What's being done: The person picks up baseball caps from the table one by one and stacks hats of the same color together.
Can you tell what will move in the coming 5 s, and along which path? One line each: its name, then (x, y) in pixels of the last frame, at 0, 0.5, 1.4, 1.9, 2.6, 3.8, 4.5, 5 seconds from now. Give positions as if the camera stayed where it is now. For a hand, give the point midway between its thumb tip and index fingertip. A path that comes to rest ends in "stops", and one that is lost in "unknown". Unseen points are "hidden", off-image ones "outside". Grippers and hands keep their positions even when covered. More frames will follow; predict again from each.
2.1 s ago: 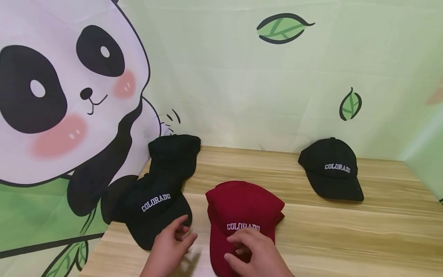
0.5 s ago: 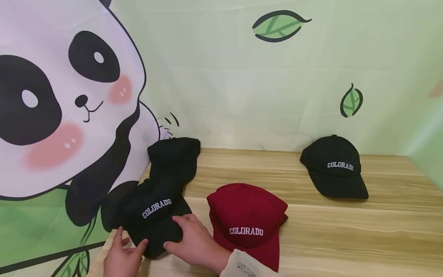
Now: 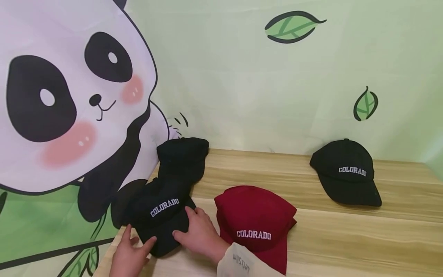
black COLORADO baseball cap: (162, 212) (161, 212) (154, 209) (156, 198) (172, 184) (240, 179) (283, 187) (315, 196)
left hand: (146, 223) (142, 222) (139, 223) (137, 213) (153, 201) (210, 191) (248, 195) (277, 202)
right hand: (181, 213) (185, 207) (183, 208) (186, 200) (206, 191) (267, 195) (305, 204) (333, 214)

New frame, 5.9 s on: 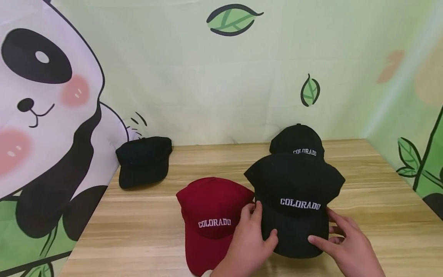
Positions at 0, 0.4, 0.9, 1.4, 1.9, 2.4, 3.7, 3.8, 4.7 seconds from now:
black COLORADO baseball cap: (296, 200) (299, 205) (297, 212) (293, 215) (295, 218) (298, 217) (298, 218) (298, 217) (301, 222)
left hand: (262, 209) (267, 214) (268, 220) (265, 224) (270, 232) (272, 230) (276, 238) (277, 237) (292, 175)
right hand: (306, 212) (310, 218) (310, 222) (304, 223) (306, 224) (307, 224) (307, 227) (307, 226) (313, 185)

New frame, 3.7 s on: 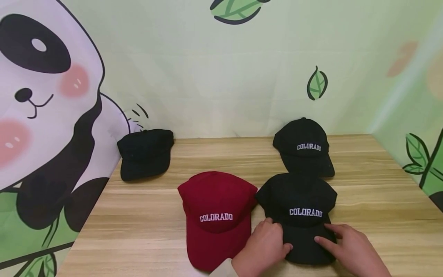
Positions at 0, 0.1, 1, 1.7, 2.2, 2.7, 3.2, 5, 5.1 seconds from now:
left hand: (278, 234) (278, 233) (296, 171) (297, 155) (292, 147) (287, 146) (282, 150) (284, 157) (284, 157)
right hand: (309, 223) (309, 222) (317, 182) (320, 160) (322, 157) (322, 159) (319, 161) stops

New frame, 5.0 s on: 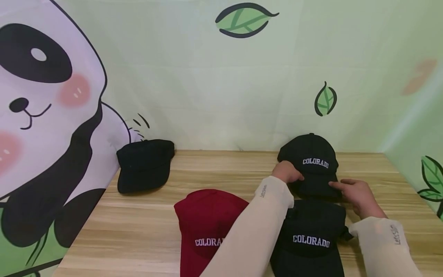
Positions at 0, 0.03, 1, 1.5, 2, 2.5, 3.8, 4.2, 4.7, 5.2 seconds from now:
black COLORADO baseball cap: (311, 164) (311, 164) (316, 158) (317, 153) (319, 150) (315, 152) (306, 164) (307, 177) (311, 199) (312, 215)
left hand: (289, 173) (289, 173) (290, 172) (289, 166) (290, 163) (286, 166) (276, 180) (276, 195) (278, 214) (277, 226)

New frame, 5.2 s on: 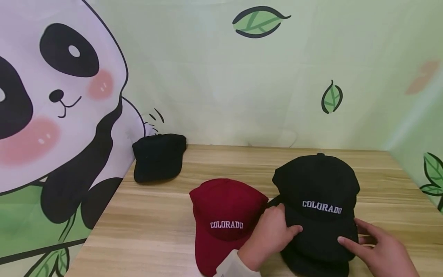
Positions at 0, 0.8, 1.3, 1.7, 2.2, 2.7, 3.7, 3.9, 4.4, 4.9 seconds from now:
black COLORADO baseball cap: (318, 203) (312, 221) (313, 226) (313, 226) (313, 226) (313, 226) (308, 216) stops
left hand: (286, 214) (283, 237) (281, 245) (280, 243) (282, 244) (279, 242) (250, 191) (235, 181) (202, 165) (180, 158)
right hand: (334, 220) (326, 241) (325, 247) (325, 248) (325, 248) (326, 245) (274, 198) (263, 192) (241, 176) (231, 166)

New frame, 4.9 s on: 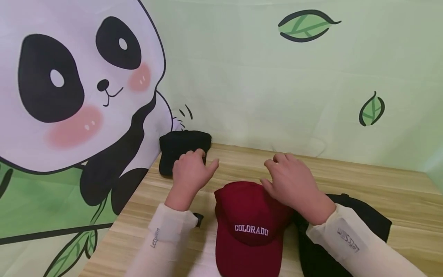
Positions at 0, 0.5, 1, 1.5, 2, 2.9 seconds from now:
left hand: (209, 157) (186, 148) (179, 149) (171, 150) (171, 154) (173, 155)
right hand: (261, 171) (251, 158) (240, 153) (228, 148) (218, 146) (203, 153)

